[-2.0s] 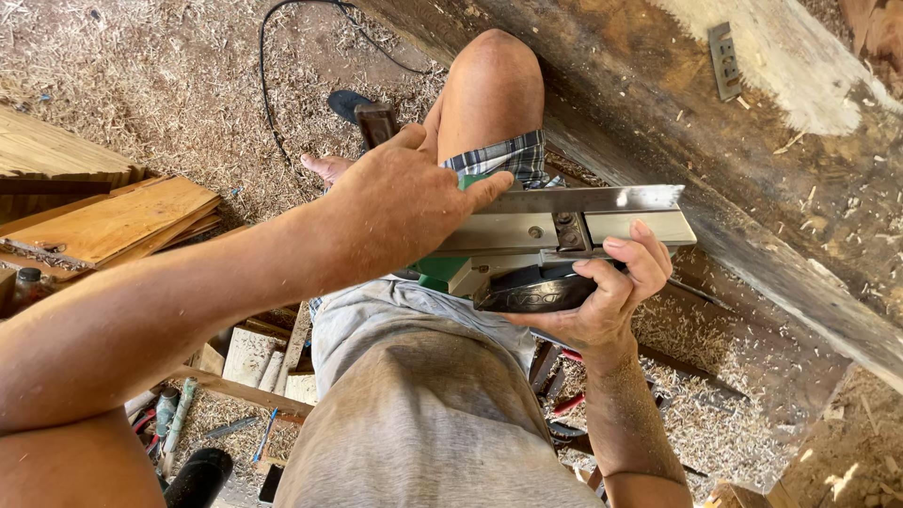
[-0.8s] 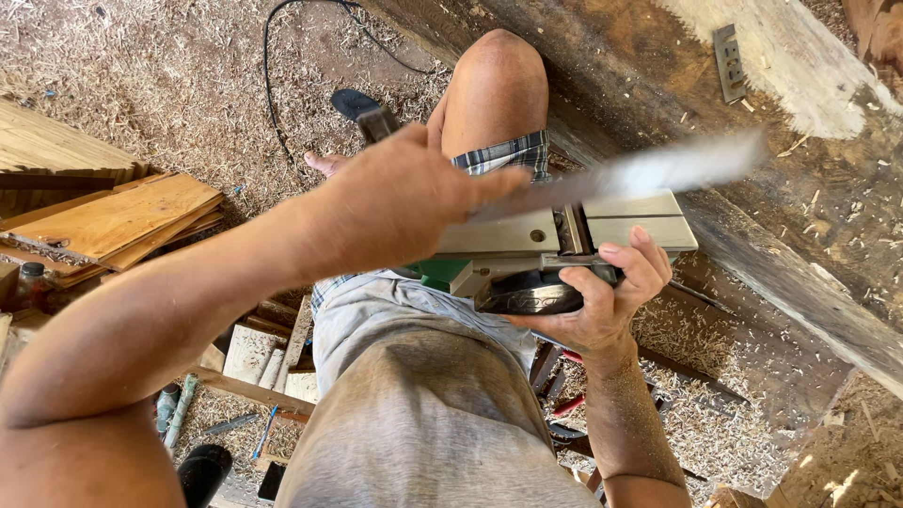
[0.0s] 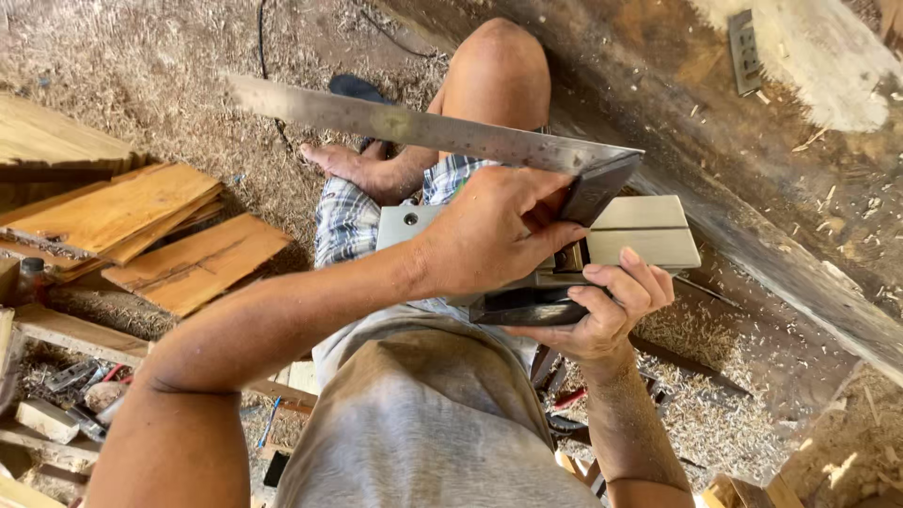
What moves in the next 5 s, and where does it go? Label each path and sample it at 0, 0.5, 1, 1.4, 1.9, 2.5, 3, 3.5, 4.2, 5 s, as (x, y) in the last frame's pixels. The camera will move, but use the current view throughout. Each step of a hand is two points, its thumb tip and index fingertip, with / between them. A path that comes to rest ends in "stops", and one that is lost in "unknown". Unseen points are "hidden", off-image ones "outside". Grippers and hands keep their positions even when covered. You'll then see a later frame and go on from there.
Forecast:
steel try square with dark handle: (480, 140) (482, 162) (486, 173) (493, 160) (494, 155) (479, 96) (481, 108) (485, 102) (486, 101) (492, 104)
left hand: (577, 235)/(575, 210) (588, 240)/(581, 216) (591, 244)/(588, 217) (590, 239)/(595, 199) (585, 241)/(583, 214) (580, 180)/(576, 135) (580, 185)/(572, 141) (579, 186)/(572, 142) (575, 188)/(570, 145) (584, 204)/(575, 153)

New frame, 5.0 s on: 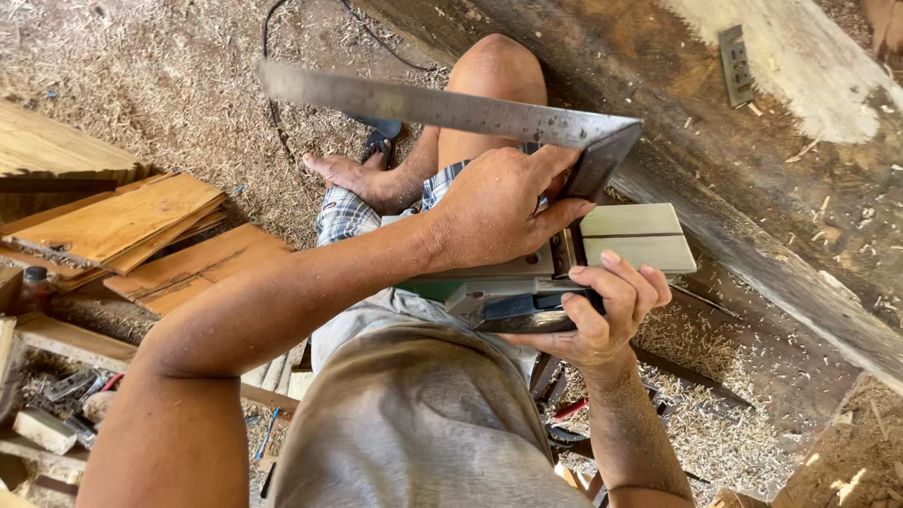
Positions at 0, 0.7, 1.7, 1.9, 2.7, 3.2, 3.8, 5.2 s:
steel try square with dark handle: (491, 116) (484, 52) (515, 181) (517, 185) (537, 207) (526, 223) (527, 226) (480, 101)
left hand: (582, 214)/(573, 164) (585, 163)/(581, 143) (446, 178)/(498, 152) (447, 185)/(490, 161) (449, 210)/(510, 181) (438, 227)/(507, 193) (447, 229)/(494, 201) (579, 193)/(554, 174)
right hand: (494, 326)/(570, 301) (495, 321)/(573, 288) (497, 298)/(604, 253) (494, 295)/(603, 254) (492, 295)/(598, 256) (490, 297)/(597, 264) (495, 300)/(592, 267) (489, 327)/(567, 296)

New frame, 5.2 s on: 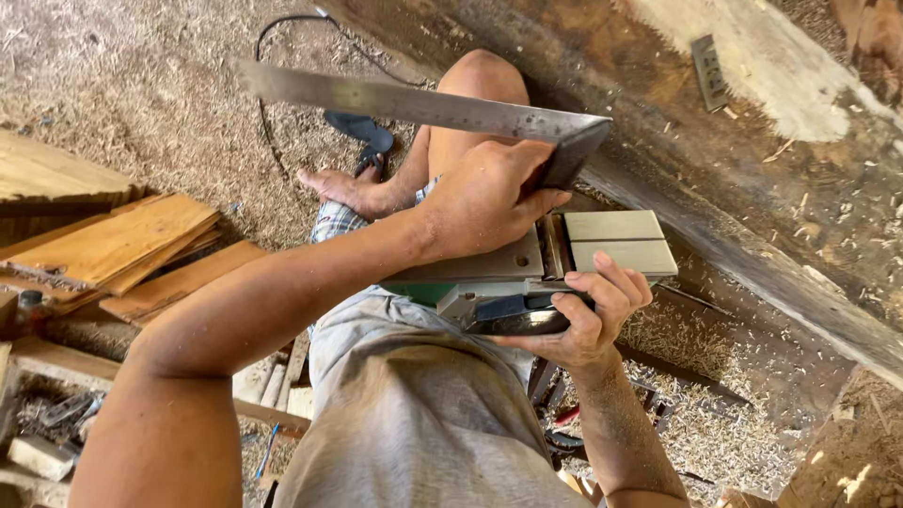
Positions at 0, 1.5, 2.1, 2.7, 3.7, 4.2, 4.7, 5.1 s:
steel try square with dark handle: (466, 113) (463, 126) (458, 130) (463, 142) (468, 152) (456, 102) (455, 77) (499, 85)
left hand: (565, 198)/(540, 180) (562, 197)/(539, 185) (563, 198)/(538, 179) (564, 222)/(535, 209) (569, 231)/(539, 212) (560, 180)/(538, 152) (562, 178)/(550, 142) (456, 181)/(453, 164)
right hand: (484, 333)/(558, 299) (487, 335)/(558, 305) (490, 334)/(560, 303) (489, 334)/(562, 299) (488, 330)/(561, 293) (489, 332)/(562, 293) (493, 332)/(562, 290) (486, 321)/(564, 279)

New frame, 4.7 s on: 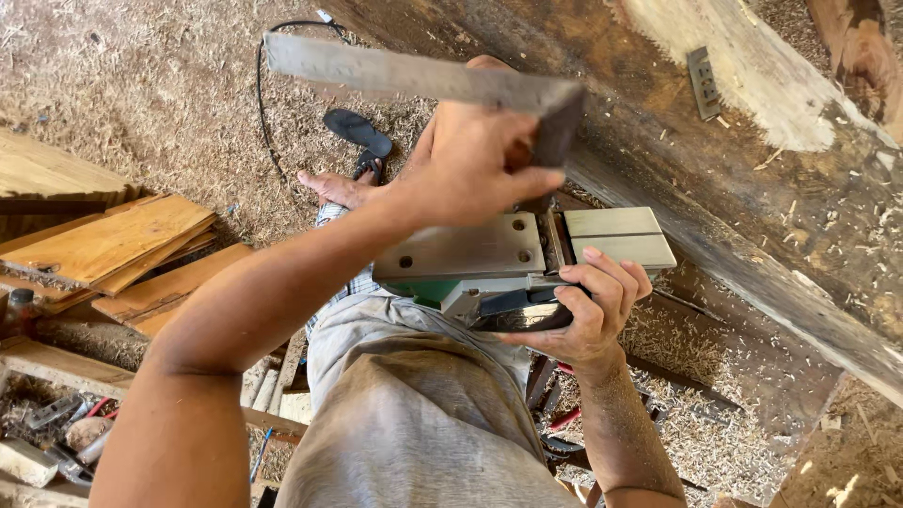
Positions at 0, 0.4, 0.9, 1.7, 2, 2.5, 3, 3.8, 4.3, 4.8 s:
steel try square with dark handle: (459, 82) (501, 91) (524, 184) (517, 190) (521, 190) (526, 220) (530, 218) (530, 221) (459, 49) (462, 117)
left hand: (561, 181)/(550, 146) (458, 183)/(454, 167) (442, 184)/(500, 167) (450, 184)/(497, 177) (454, 191)/(501, 172) (456, 216)/(506, 193) (452, 216)/(507, 196) (454, 230)/(501, 202) (527, 133)/(528, 98) (561, 196)/(562, 173)
right hand: (491, 333)/(560, 291) (484, 322)/(562, 280) (486, 297)/(588, 255) (491, 299)/(585, 252) (491, 298)/(588, 252) (486, 293)/(584, 253) (494, 295)/(591, 253) (499, 307)/(585, 265) (496, 332)/(574, 286) (488, 337)/(553, 306)

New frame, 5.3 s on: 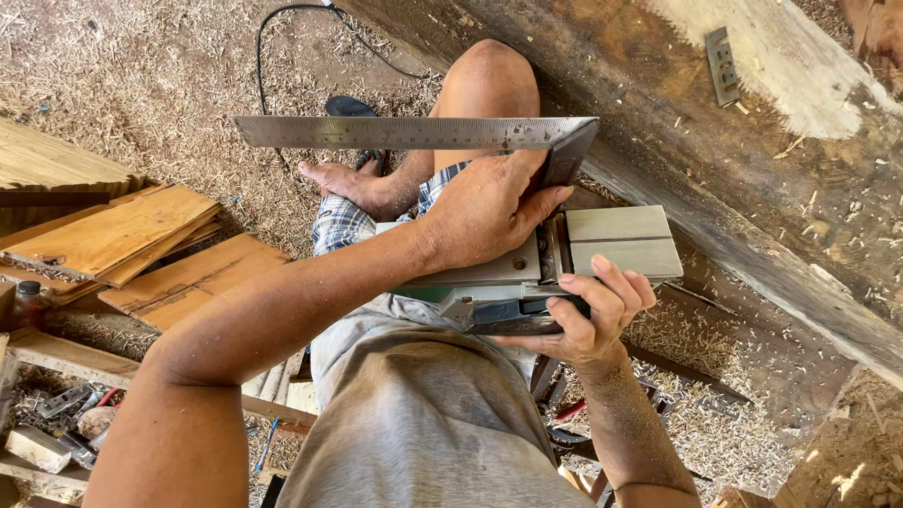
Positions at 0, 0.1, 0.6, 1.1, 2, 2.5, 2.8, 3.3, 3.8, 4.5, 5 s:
steel try square with dark handle: (459, 133) (460, 131) (471, 124) (463, 122) (301, 81) (338, 142) (341, 146) (318, 166) (265, 143) (388, 139) (498, 220)
green electric hand planer: (514, 268) (513, 270) (516, 267) (515, 268) (458, 251) (480, 288) (470, 290) (452, 293) (508, 303) (513, 304) (502, 297)
left hand: (566, 194)/(542, 176) (564, 195)/(538, 179) (568, 198)/(545, 173) (567, 191)/(549, 153) (375, 151)/(381, 150) (389, 222)/(404, 205) (394, 220)/(407, 207) (360, 220)/(376, 208) (316, 208)/(347, 182) (379, 276)/(377, 196) (410, 245)/(471, 193)
right hand: (488, 331)/(554, 304) (488, 332)/(556, 305) (486, 333)/(555, 308) (487, 331)/(556, 305) (440, 321)/(497, 282) (444, 363)/(515, 335) (443, 361)/(506, 330) (432, 356)/(487, 323) (493, 378)/(565, 324) (493, 373)/(569, 329) (479, 360)/(549, 321)

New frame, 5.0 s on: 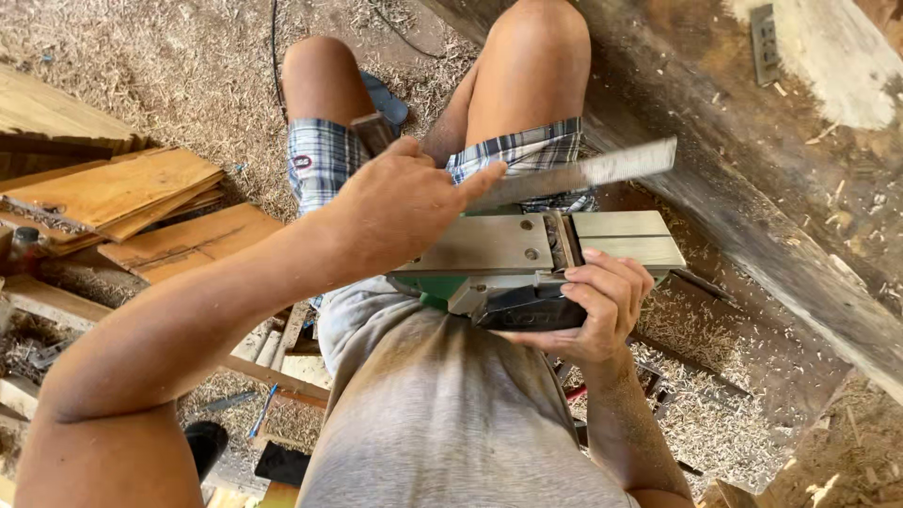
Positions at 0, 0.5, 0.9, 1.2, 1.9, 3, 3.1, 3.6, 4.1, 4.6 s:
steel try square with dark handle: (525, 186) (509, 190) (498, 179) (500, 174) (498, 172) (507, 186) (507, 188) (515, 192) (468, 78) (435, 96)
green electric hand planer: (522, 265) (511, 238) (503, 224) (505, 221) (502, 221) (508, 222) (509, 222) (513, 225) (509, 230) (508, 232)
left hand: (433, 206)/(500, 157) (439, 201)/(485, 173) (431, 192)/(475, 165) (429, 188)/(474, 161) (428, 187)/(473, 155) (433, 189)/(486, 171) (430, 191)/(487, 170) (440, 195)/(489, 172) (504, 139)/(501, 102) (544, 166)/(531, 135)
right hand: (493, 328)/(570, 290) (487, 302)/(564, 248) (489, 281)/(557, 221) (493, 270)/(563, 206) (491, 274)/(555, 210) (494, 268)/(574, 205) (497, 271)/(572, 206) (503, 275)/(567, 216) (493, 287)/(562, 237) (487, 289)/(557, 235)

